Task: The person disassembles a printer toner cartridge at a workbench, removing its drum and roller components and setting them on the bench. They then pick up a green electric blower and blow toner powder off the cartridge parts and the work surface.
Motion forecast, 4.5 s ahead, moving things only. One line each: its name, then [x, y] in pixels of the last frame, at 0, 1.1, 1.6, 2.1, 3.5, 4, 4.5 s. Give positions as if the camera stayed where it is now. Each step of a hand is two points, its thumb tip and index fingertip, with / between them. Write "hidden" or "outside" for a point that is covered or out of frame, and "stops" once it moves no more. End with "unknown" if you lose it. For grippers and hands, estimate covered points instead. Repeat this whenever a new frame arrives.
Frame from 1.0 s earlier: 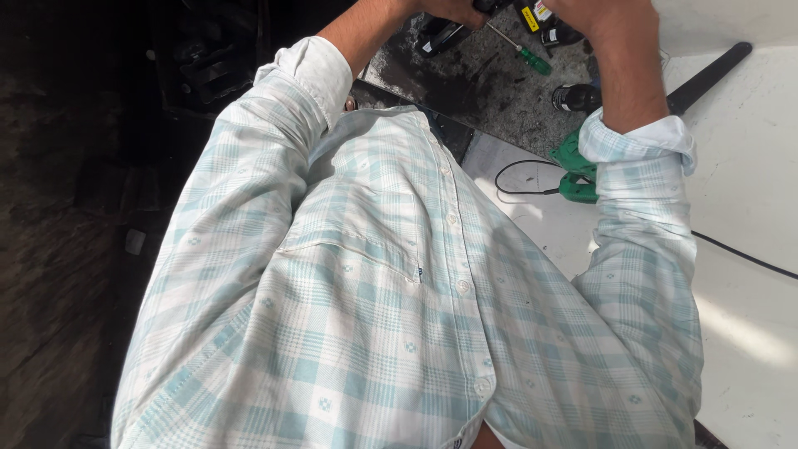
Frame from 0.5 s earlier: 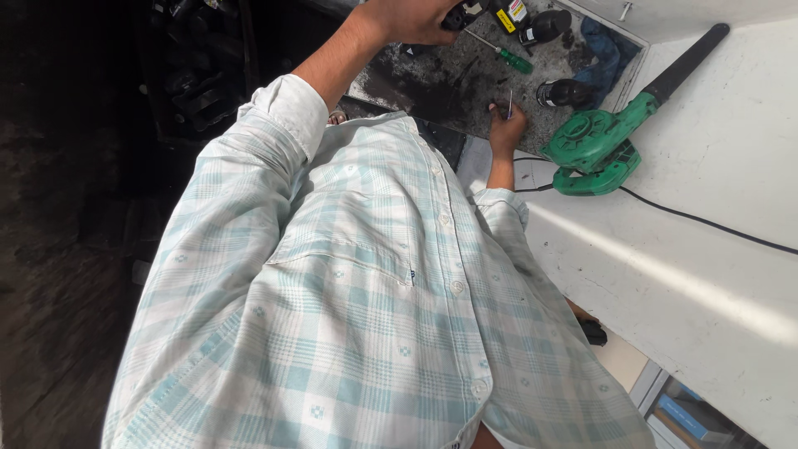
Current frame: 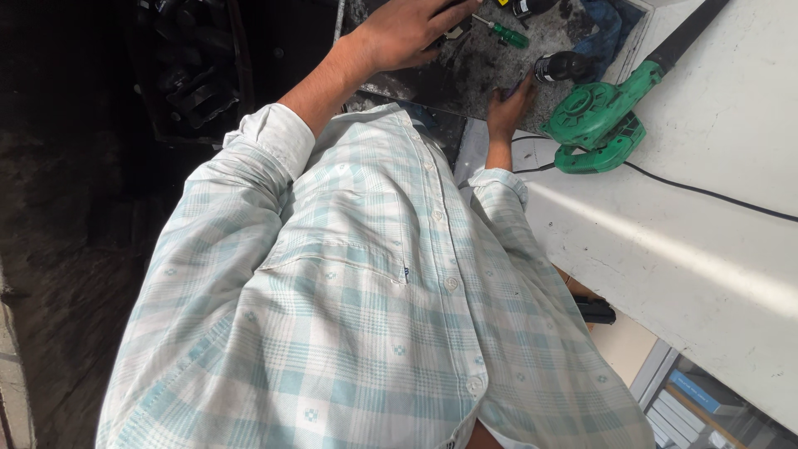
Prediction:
cartridge half with teal drum: [456, 25] [431, 45] [438, 44] [480, 44] [529, 103] [498, 106] [453, 80]
black cartridge half with roller: [441, 35] [407, 50] [401, 37] [395, 24] hidden hidden hidden
small thin metal pick tool: [504, 94] hidden hidden hidden hidden hidden [510, 46]
left hand: [436, 53]/outside outside unknown
right hand: [497, 72]/[543, 41] [410, 7]/outside [428, 1]/outside [508, 6]/outside [563, 112]/[529, 78] [526, 121]/[492, 106] [478, 68]/[459, 78]

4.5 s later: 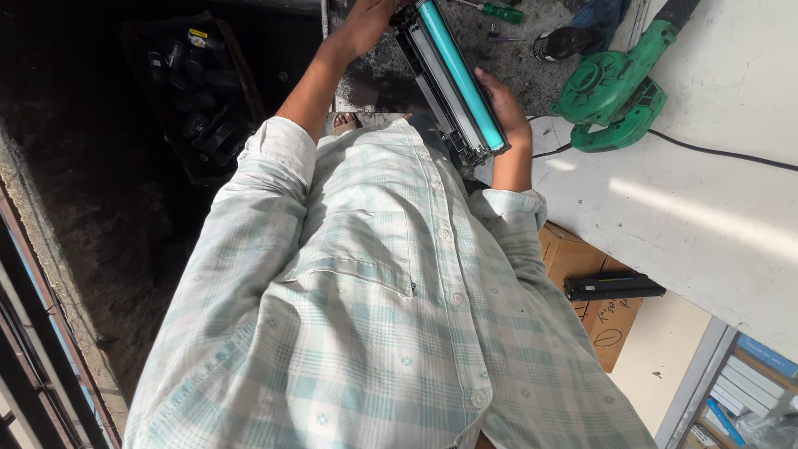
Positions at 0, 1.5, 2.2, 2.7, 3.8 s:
cartridge half with teal drum: [451, 77] [439, 76] [434, 43] [390, 39] [410, 42]
small thin metal pick tool: [501, 37] [501, 37] [498, 36] [496, 35] [432, 53]
left hand: outside [297, 26]/[359, 17] [443, 97]/[427, 7] [418, 71]/[440, 3] [427, 87]/outside
right hand: [475, 59]/[458, 72] [496, 148]/[559, 95] [454, 33]/[479, 7] [488, 13]/outside [443, 76]/[438, 50]

